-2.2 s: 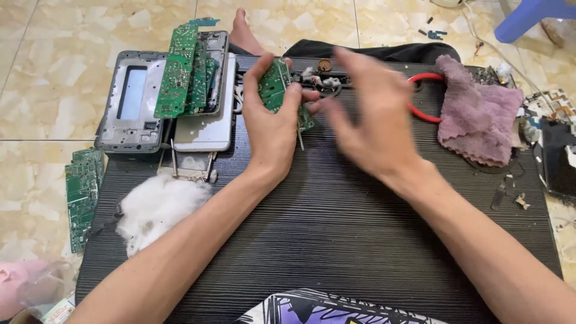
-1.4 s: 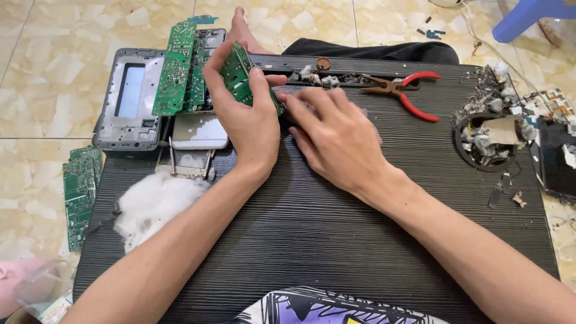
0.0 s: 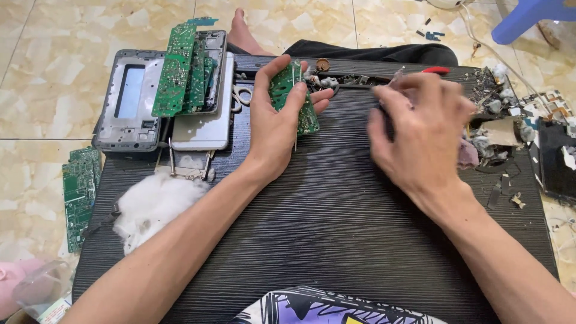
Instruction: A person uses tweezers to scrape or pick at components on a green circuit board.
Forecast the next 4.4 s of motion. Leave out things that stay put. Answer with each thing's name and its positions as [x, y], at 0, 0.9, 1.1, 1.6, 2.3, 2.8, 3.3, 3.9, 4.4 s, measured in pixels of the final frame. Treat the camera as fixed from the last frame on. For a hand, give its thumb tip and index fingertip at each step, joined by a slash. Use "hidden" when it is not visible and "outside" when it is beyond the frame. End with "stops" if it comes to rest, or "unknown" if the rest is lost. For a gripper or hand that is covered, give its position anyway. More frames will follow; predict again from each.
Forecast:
metal tweezers: [295, 104] [340, 116] [403, 90] [377, 101] [371, 103] [370, 105] [372, 112] [375, 106] [369, 105]
left hand: [303, 87]/[290, 58] [298, 81]/[297, 66] [293, 80]/[295, 65] [303, 81]/[314, 69] [297, 80]/[308, 72] [300, 82]/[311, 75] [293, 81]/[305, 76] [292, 78]/[305, 74] [289, 78]/[289, 66]
right hand: [374, 106]/[378, 83] [335, 115]/[345, 85] [362, 83]/[350, 92] [341, 114]/[344, 104] [335, 117]/[343, 107] [333, 117]/[343, 109] [325, 124]/[334, 113] [336, 105]/[343, 103] [334, 103]/[346, 106]

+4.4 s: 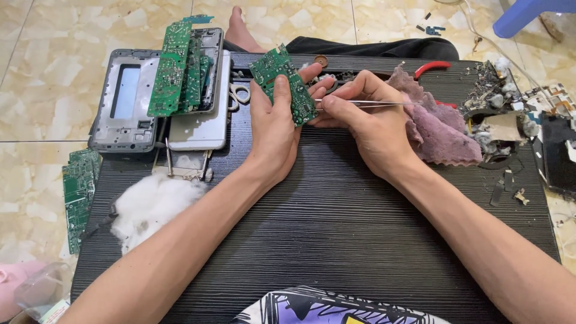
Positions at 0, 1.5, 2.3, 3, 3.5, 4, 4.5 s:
green circuit board: [284, 86] [283, 86] [283, 85] [292, 89] stops
metal tweezers: [366, 103] [365, 111] [364, 111] [372, 107] [371, 120] [363, 133] [374, 108]
left hand: [285, 76]/[285, 64] [285, 77]/[283, 65] [285, 77]/[284, 67] [290, 77]/[305, 72] stops
right hand: [331, 102]/[342, 104] [325, 106]/[339, 108] [324, 105]/[338, 108] [327, 114]/[339, 104] [323, 123]/[345, 123] [316, 125]/[337, 126] [330, 112]/[343, 104]

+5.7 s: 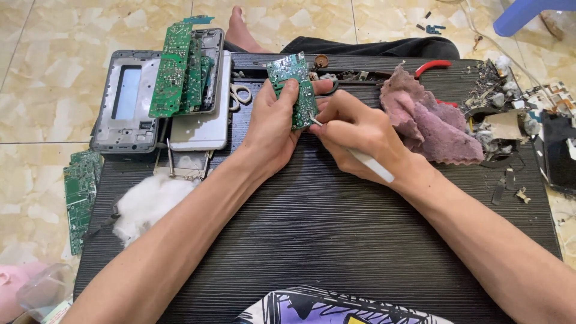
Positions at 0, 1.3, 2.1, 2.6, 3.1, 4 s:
green circuit board: [293, 90] [283, 82] [287, 83] [290, 84] [286, 82] [283, 84]
metal tweezers: [355, 151] [345, 102] [334, 115] stops
left hand: [294, 80]/[305, 74] [286, 77]/[290, 66] [279, 71]/[296, 68] [286, 72]/[300, 68] [282, 74]/[297, 70] [275, 75]/[287, 68]
right hand: [315, 127]/[322, 133] [339, 96]/[327, 107] [330, 112]/[332, 130] [333, 118]/[336, 133] [325, 112]/[327, 120] [323, 109]/[322, 118]

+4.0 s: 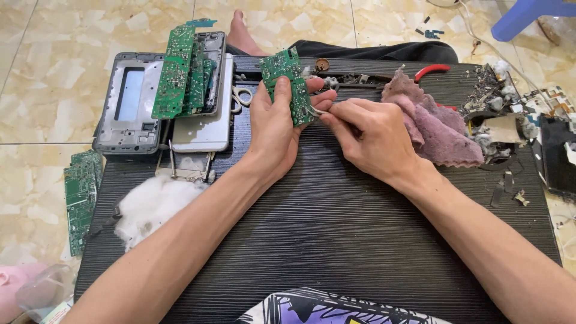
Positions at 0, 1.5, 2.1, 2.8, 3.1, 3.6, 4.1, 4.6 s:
left hand: [279, 78]/[291, 71] [276, 80]/[287, 74] [279, 78]/[290, 71] [270, 83]/[280, 71] [268, 84]/[278, 73] [269, 81]/[280, 70] [266, 83]/[273, 74] [272, 77]/[282, 66]
right hand: [326, 112]/[326, 121] [323, 115]/[327, 129] [326, 114]/[334, 130] [318, 114]/[321, 129] [317, 110]/[319, 127] [322, 115]/[328, 130] [314, 109]/[320, 129] [322, 113]/[332, 130]

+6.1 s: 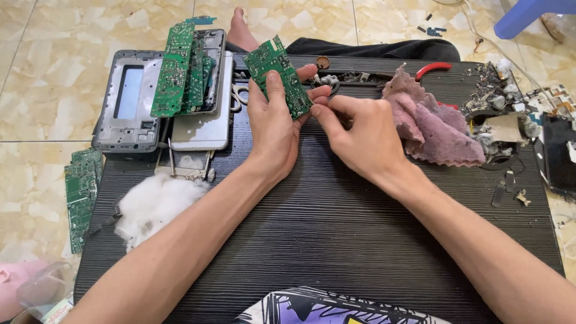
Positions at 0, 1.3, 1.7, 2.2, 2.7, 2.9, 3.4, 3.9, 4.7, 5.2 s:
left hand: [269, 74]/[278, 62] [274, 72]/[285, 61] [269, 77]/[278, 67] [268, 73]/[279, 63] [272, 72]/[283, 62] [273, 73]/[282, 63] [271, 72]/[282, 63] [275, 72]/[284, 60] [275, 74]/[284, 65] [285, 76]/[294, 69]

